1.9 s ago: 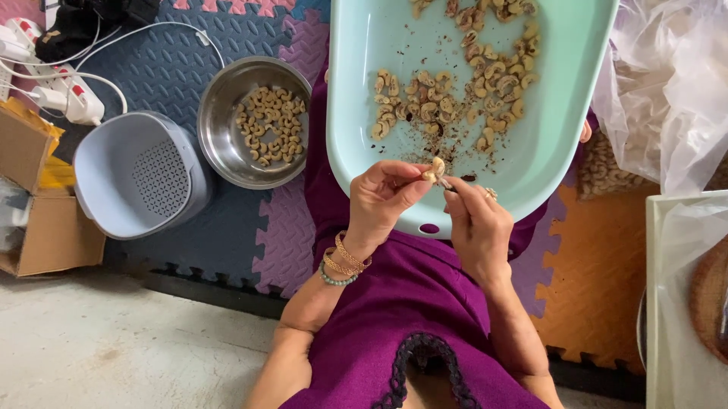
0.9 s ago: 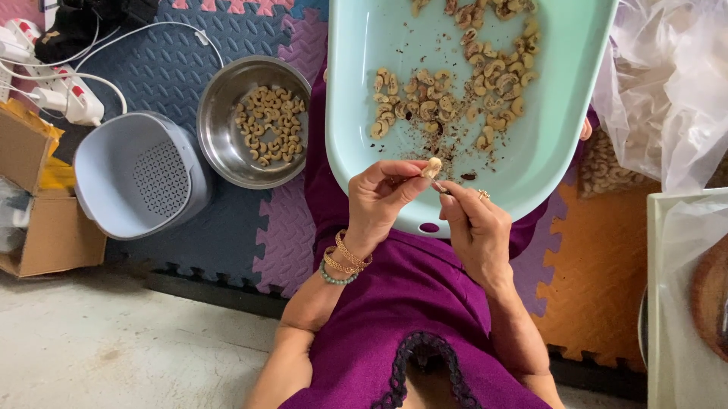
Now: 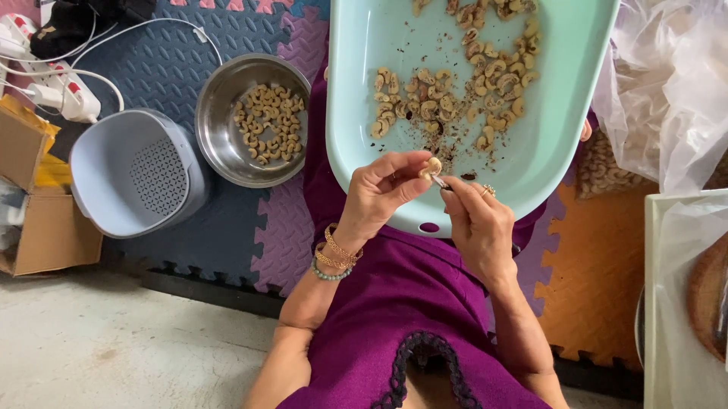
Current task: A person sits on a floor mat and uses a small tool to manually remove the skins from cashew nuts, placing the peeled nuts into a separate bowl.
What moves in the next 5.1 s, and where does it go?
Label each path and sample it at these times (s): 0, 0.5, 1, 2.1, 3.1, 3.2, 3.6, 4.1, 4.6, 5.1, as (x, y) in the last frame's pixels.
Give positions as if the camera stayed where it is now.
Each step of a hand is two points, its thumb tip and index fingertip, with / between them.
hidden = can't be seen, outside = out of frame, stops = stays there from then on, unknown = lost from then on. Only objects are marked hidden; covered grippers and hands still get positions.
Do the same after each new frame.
left hand: (429, 183)/(426, 156) (422, 179)/(424, 153) (424, 179)/(427, 159) (422, 183)/(420, 169) (426, 193)/(429, 161) (424, 193)/(428, 162) (419, 190)/(425, 162) (421, 186)/(424, 155) (417, 184)/(423, 159) (414, 173)/(420, 150)

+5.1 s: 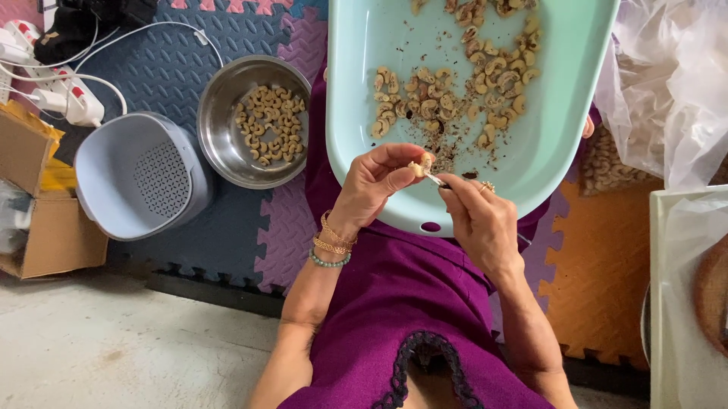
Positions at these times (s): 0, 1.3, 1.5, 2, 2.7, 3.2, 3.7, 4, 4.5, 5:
pale cashew nut: (422, 166) (431, 162) (430, 161) (422, 153) (430, 162) (427, 156) stops
small black-handled peeling knife: (446, 186) (448, 181) (447, 178) (439, 169) (458, 157) (445, 177) stops
left hand: (413, 171)/(419, 148) (426, 175)/(422, 160) (423, 172)/(421, 158) (415, 161)/(411, 150) (421, 165)/(420, 152) (420, 166)/(419, 148) (424, 168)/(420, 151) stops
right hand: (446, 187)/(438, 177) (448, 182)/(445, 167) (450, 179)/(446, 163) (441, 170)/(437, 154) (436, 161)/(435, 148) (452, 183)/(438, 179) (449, 183)/(432, 179) (449, 178)/(435, 172) stops

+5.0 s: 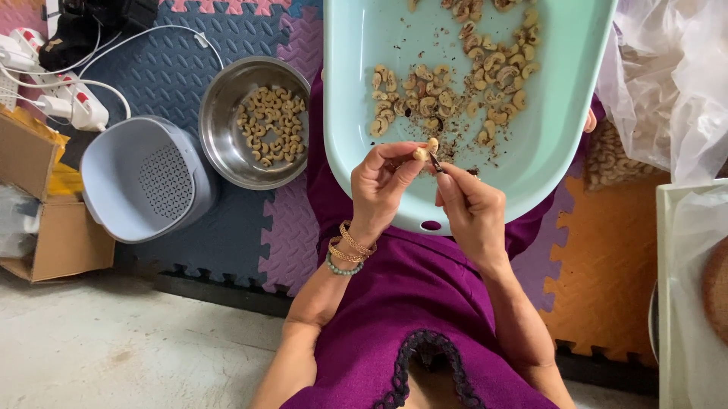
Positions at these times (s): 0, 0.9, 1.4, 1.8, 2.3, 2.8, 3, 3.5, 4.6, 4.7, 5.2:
pale cashew nut: (425, 150) (429, 145) (420, 147) (431, 165) (425, 155) (429, 158) (428, 157) (429, 157) (428, 159) (438, 170) (440, 168)
small black-handled peeling knife: (440, 170) (441, 170) (454, 169) (459, 165) (449, 180) (448, 181) (446, 178) (454, 175) (446, 180) (453, 170) (473, 171)
left hand: (425, 164)/(420, 147) (425, 164)/(419, 148) (411, 158)/(408, 144) (428, 175)/(428, 153) (426, 167)/(419, 146) (429, 171)/(421, 154) (427, 168)/(420, 152) (428, 168)/(422, 150) (428, 170)/(419, 154) (436, 181)/(430, 164) (436, 178)/(435, 156)
right hand: (445, 178)/(432, 166) (443, 175)/(440, 158) (452, 175)/(447, 158) (443, 170)/(439, 164) (449, 184)/(445, 163) (448, 184)/(443, 165) (449, 181)/(445, 161) (455, 180)/(449, 161) (447, 184)/(443, 166) (458, 177)/(450, 160) (451, 175)/(451, 164)

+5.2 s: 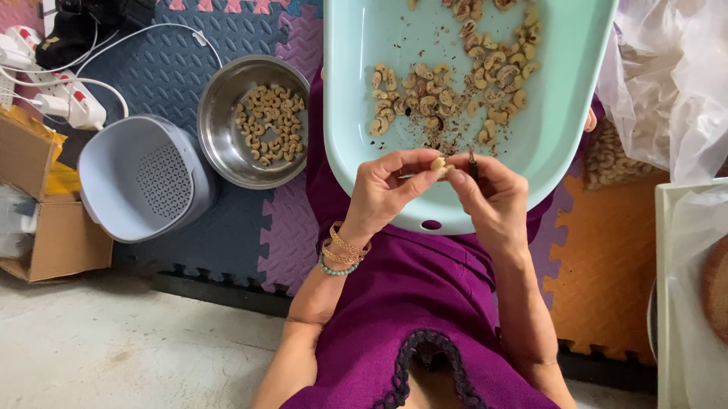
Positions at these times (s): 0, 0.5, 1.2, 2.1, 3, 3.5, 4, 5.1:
pale cashew nut: (440, 167) (430, 157) (429, 156) (428, 153) (433, 165) (432, 160) (432, 162) (412, 167)
small black-handled peeling knife: (473, 170) (455, 174) (446, 180) (448, 177) (457, 173) (451, 182) (451, 182) (469, 165)
left hand: (437, 177)/(436, 155) (431, 170)/(424, 141) (429, 168)/(419, 151) (429, 164)/(421, 144) (435, 173)/(427, 158) (433, 170)/(425, 154) (436, 173)/(428, 158) (413, 175)/(408, 158)
right hand: (452, 174)/(452, 163) (456, 181)/(449, 161) (445, 186)/(442, 166) (448, 182)/(444, 164) (456, 177)/(450, 158) (451, 187)/(447, 168) (452, 187)/(445, 169) (469, 172)/(464, 152)

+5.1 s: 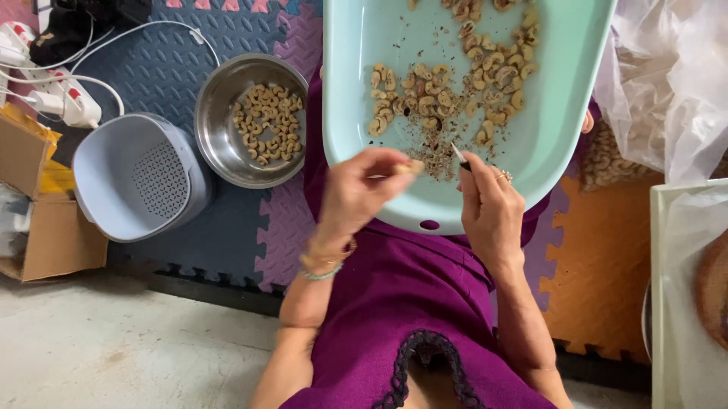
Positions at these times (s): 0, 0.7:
left hand: (411, 176)/(407, 159) (464, 72)/(480, 51)

